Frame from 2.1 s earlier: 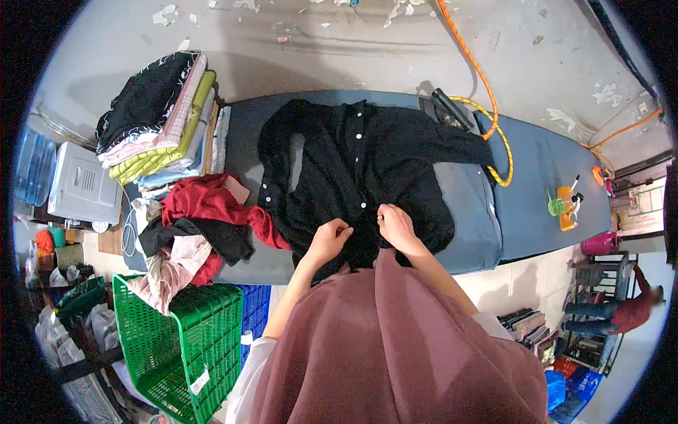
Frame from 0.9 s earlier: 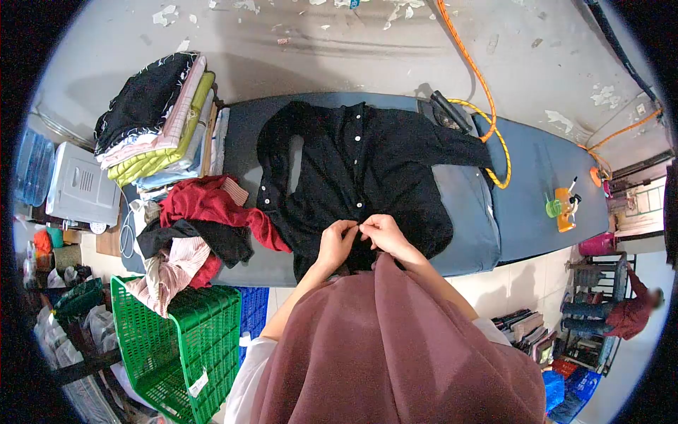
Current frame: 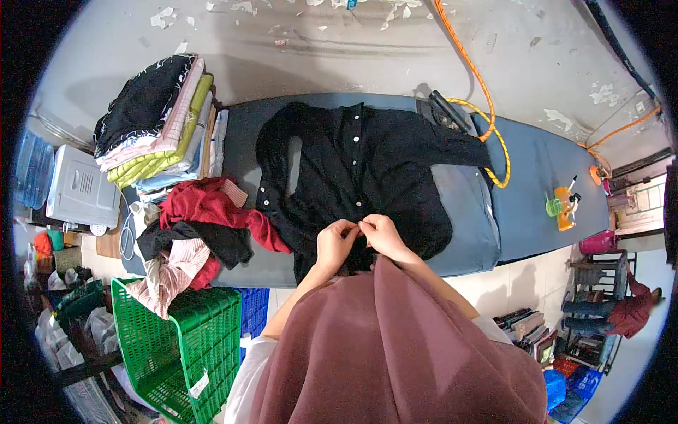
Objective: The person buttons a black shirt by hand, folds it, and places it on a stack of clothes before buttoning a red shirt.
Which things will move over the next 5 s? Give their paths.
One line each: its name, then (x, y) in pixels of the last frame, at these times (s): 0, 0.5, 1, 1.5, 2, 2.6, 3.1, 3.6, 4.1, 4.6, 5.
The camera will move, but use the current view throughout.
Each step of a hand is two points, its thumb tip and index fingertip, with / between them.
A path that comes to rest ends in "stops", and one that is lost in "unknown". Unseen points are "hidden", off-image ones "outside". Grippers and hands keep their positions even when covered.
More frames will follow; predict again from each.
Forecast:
left hand: (355, 229)/(353, 227) (356, 227)/(351, 226) (357, 224)/(353, 223) (349, 227)/(349, 228) (354, 235)/(347, 231) (340, 236)/(337, 230) (341, 240)/(336, 235) (349, 250)/(346, 248) (357, 247)/(353, 244) stops
right hand: (360, 223)/(361, 230) (363, 226)/(363, 227) (363, 228)/(365, 223) (355, 233)/(359, 235) (356, 209)/(361, 211) (365, 245)/(370, 239) (368, 247)/(375, 246) (358, 250)/(363, 252) (360, 248)/(361, 251) stops

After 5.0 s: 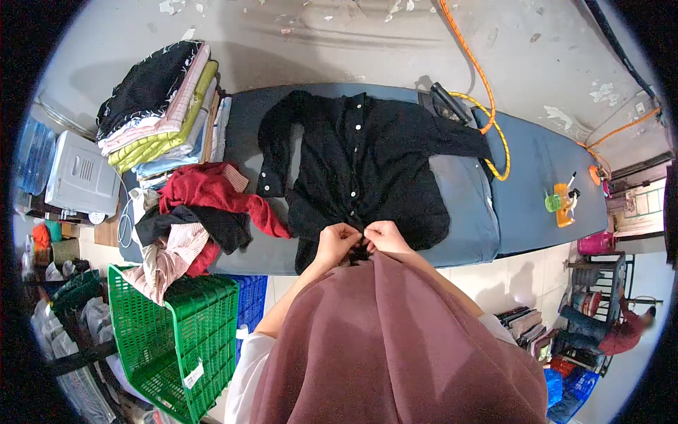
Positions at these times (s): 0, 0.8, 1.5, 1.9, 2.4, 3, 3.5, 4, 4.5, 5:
left hand: (358, 234)/(355, 235) (363, 235)/(357, 233) (359, 233)/(355, 233) (356, 233)/(355, 234) (363, 233)/(360, 231) (348, 232)/(346, 226) (282, 220)/(289, 205) (274, 232)/(276, 227) (246, 204)/(241, 190) (319, 243)/(314, 228)
right hand: (363, 232)/(362, 235) (366, 231)/(365, 233) (363, 240)/(366, 234) (363, 241)/(364, 240) (366, 235)/(365, 239) (387, 220)/(391, 215) (414, 214)/(431, 201) stops

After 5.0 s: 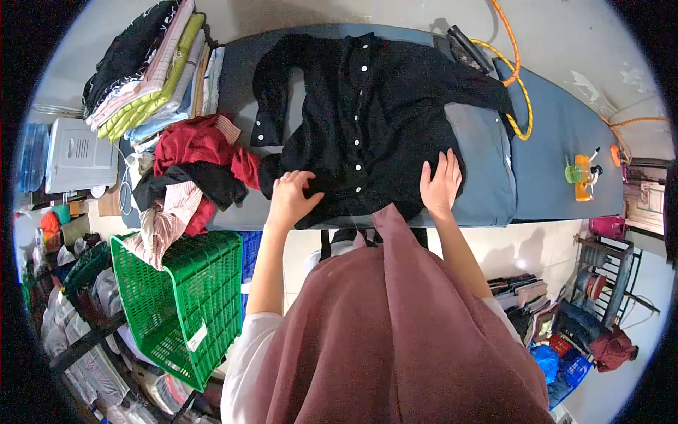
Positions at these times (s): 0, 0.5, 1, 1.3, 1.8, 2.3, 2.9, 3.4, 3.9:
black button-up shirt: (364, 123) (367, 125) (409, 147) (421, 151) (443, 190) (424, 60) (392, 98) (406, 112) (384, 149)
left hand: (318, 195)/(313, 179) (293, 183)/(287, 171) (264, 156)/(256, 154) (419, 85)/(421, 75) (434, 143)/(421, 138) outside (276, 168)/(273, 158) (323, 163)/(324, 157) (299, 240)/(303, 222)
right hand: (427, 165)/(443, 154) (458, 160)/(463, 159) (487, 243)/(489, 246) (472, 261)/(475, 255) (527, 289)/(537, 294) (607, 76)/(608, 69) (515, 176)/(515, 170) (515, 190)/(512, 178) (506, 200)/(508, 192)

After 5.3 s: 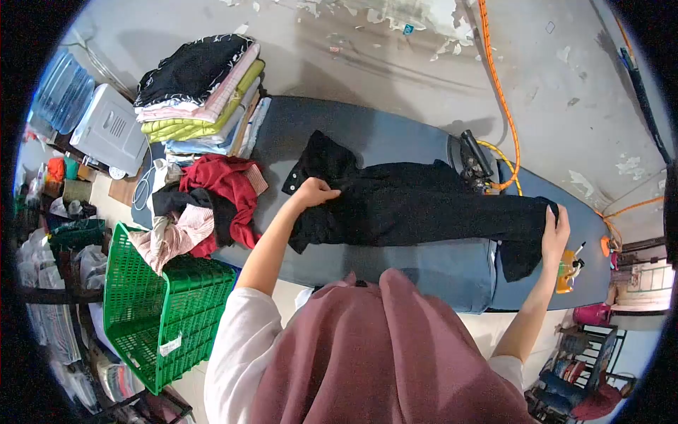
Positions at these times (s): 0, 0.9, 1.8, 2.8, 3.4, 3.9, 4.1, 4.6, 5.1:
black button-up shirt: (408, 207) (408, 112) (380, 200) (357, 222) (345, 215) (363, 222) (363, 222) (363, 222) (354, 221)
left hand: (340, 194)/(326, 199) (286, 27)/(274, 40) (278, 220)/(270, 213) (313, 255)/(296, 234) (264, 258)/(258, 257) (250, 248)/(246, 249) (258, 225)/(249, 230) (232, 240)/(230, 237) (256, 265)/(256, 259)
right hand: (551, 209)/(550, 206) (563, 107)/(570, 119) (475, 257)/(484, 254) (384, 166)/(367, 154) (375, 139)/(372, 136) (434, 278)/(443, 268) (422, 273)/(430, 256) (416, 272)/(424, 250) (410, 260)/(408, 252)

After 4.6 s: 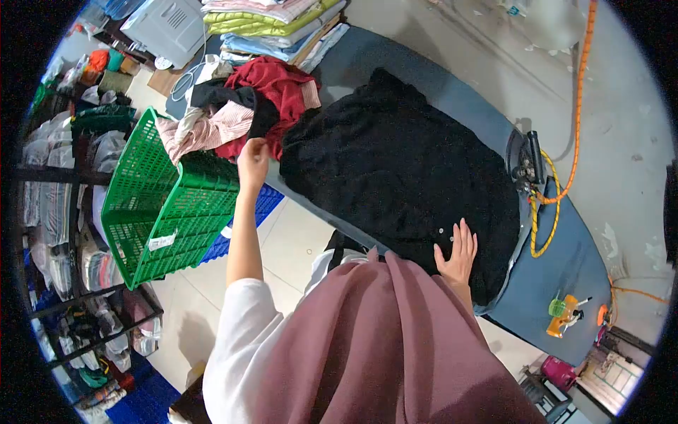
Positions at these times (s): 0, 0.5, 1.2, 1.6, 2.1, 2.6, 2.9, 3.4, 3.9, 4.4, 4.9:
black button-up shirt: (400, 175) (397, 171) (405, 173) (404, 174) (410, 179) (410, 178) (417, 170) (408, 176) (401, 189) (400, 194) (405, 202)
left hand: (265, 146)/(264, 143) (281, 178)/(284, 173) (278, 190)/(282, 177) (286, 159)/(289, 152) (282, 165)/(276, 165) (274, 137)/(267, 135) (302, 113)/(286, 99) (384, 64)/(375, 64) (315, 141)/(325, 131) (363, 129)/(338, 112) (327, 102)/(327, 103)
right hand: (440, 246)/(457, 226) (440, 230)/(441, 221) (443, 228)/(447, 226) (479, 207)/(485, 208) (422, 249)/(434, 225) (478, 242)/(490, 229) (494, 211)/(502, 205) (494, 164)/(499, 157) (483, 237)/(492, 233) (449, 229)/(463, 212) (499, 213)/(503, 204)

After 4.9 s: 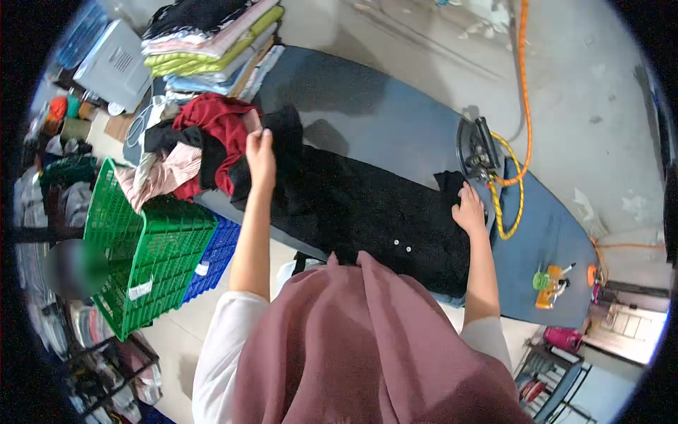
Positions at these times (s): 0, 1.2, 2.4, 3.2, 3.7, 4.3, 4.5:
black button-up shirt: (362, 212) (353, 207) (365, 214) (365, 214) (336, 196) (333, 199) (301, 191)
left hand: (266, 130)/(267, 131) (280, 141)/(270, 144) (321, 184)/(322, 164) (373, 214)/(373, 194) (389, 225)/(386, 200) (368, 217)/(375, 207) (334, 203)/(359, 203)
right hand: (459, 205)/(461, 195) (369, 244)/(368, 236) (420, 228)/(420, 220) (450, 239)/(460, 223) (453, 228)/(475, 229) (389, 209)/(394, 189) (286, 149)/(301, 140)

